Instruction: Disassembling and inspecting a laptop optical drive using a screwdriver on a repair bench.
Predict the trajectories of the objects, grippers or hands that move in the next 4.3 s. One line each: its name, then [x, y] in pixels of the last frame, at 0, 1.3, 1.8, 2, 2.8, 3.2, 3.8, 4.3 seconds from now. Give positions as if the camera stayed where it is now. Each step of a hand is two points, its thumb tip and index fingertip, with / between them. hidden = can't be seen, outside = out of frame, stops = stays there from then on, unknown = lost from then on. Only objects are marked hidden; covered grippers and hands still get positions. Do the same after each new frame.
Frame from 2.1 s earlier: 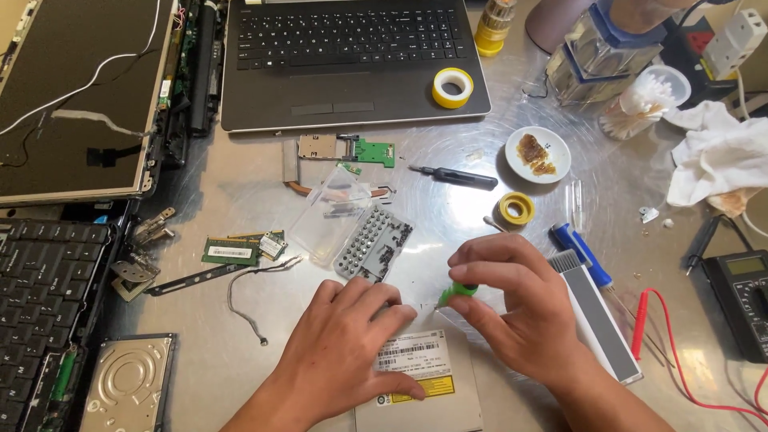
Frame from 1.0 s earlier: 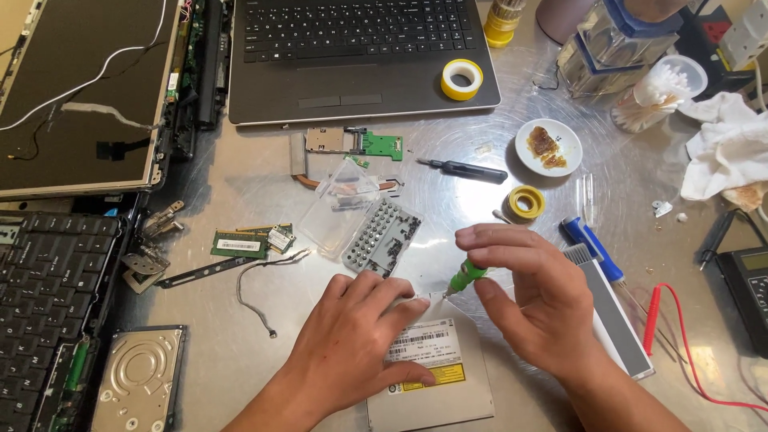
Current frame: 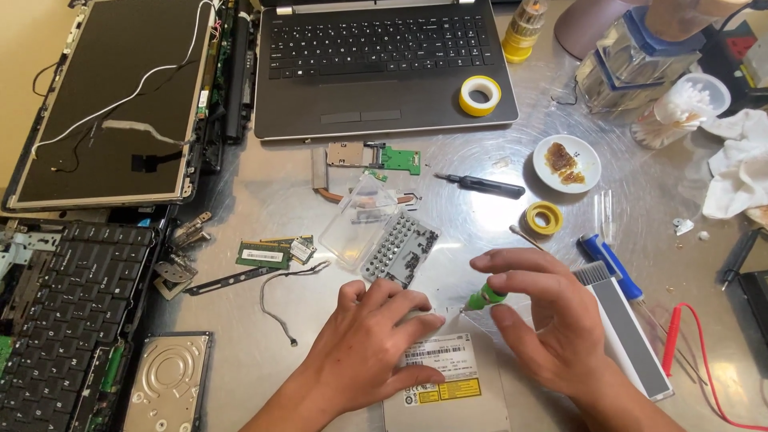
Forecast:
green-handled screwdriver: [481, 298] [504, 278] [486, 272] [483, 267] [534, 242] [541, 244] [536, 264] [541, 286]
silver laptop optical drive: [443, 383] [443, 382] [443, 382] [443, 382] [443, 382] [443, 382] [443, 382] [419, 372]
clear plastic case of screwdriver bits and screws: [384, 239] [384, 239] [384, 239] [384, 239] [384, 239] [388, 242] [373, 228] [373, 227]
left hand: [443, 379]/[441, 322] [438, 339]/[429, 303] [425, 323]/[423, 311] [416, 311]/[412, 306] [426, 291]/[426, 289] [408, 300]/[410, 256] [369, 279]/[346, 234] [389, 364]/[394, 287]
right hand: [498, 305]/[495, 282] [558, 258]/[550, 241] [538, 254]/[533, 236] [536, 254]/[531, 234] [593, 228]/[599, 212] [604, 229]/[609, 216] [579, 238]/[588, 222] [535, 266]/[585, 244]

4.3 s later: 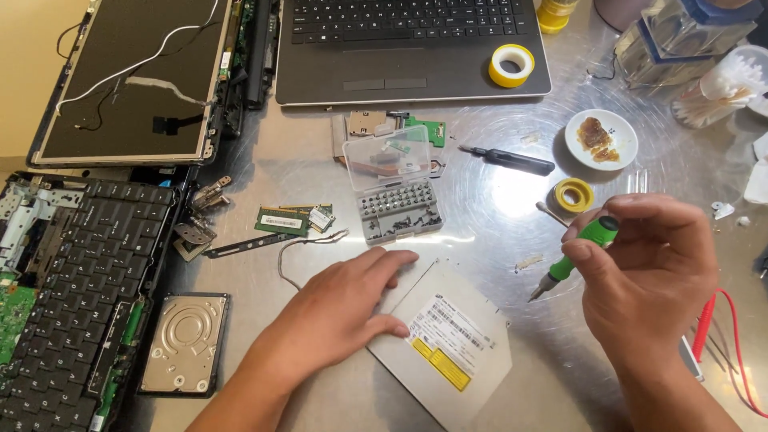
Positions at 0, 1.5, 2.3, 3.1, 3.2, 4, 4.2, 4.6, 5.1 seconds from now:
green-handled screwdriver: [571, 259] [553, 274] [530, 264] [515, 268] [513, 271] [513, 285] [516, 282] [498, 288] [507, 286]
silver laptop optical drive: [439, 340] [460, 329] [457, 357] [462, 358] [463, 357] [468, 356] [469, 354] [457, 355] [460, 359]
left hand: [405, 334]/[413, 259] [438, 340]/[454, 248] [426, 348]/[460, 310] [433, 363]/[458, 310] [430, 362]/[458, 309] [432, 360]/[457, 310] [432, 338]/[455, 304] [409, 281]/[437, 269] [457, 352]/[471, 309]
right hand: [566, 237]/[622, 215] [572, 286]/[602, 250] [528, 278]/[554, 241] [506, 279]/[531, 250] [508, 280]/[526, 254] [522, 289]/[513, 266] [525, 313]/[528, 270] [510, 303]/[508, 281] [531, 322]/[515, 272]

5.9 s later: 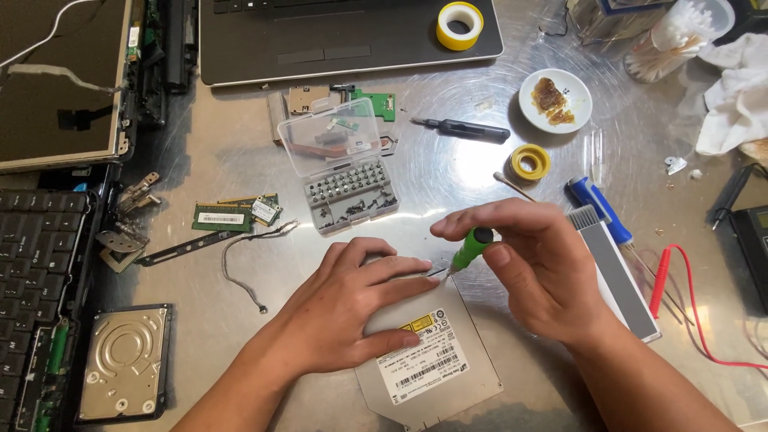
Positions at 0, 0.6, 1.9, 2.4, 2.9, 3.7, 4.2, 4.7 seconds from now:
green-handled screwdriver: [468, 252] [467, 255] [466, 236] [462, 243] [473, 245] [471, 240] [466, 238] [475, 220]
right hand: [494, 259]/[486, 219] [480, 257]/[475, 234] [481, 236]/[487, 196] [472, 255]/[467, 213] [468, 251]/[483, 220] [511, 229]/[480, 207] [475, 240]/[468, 210] [493, 218]/[495, 177]

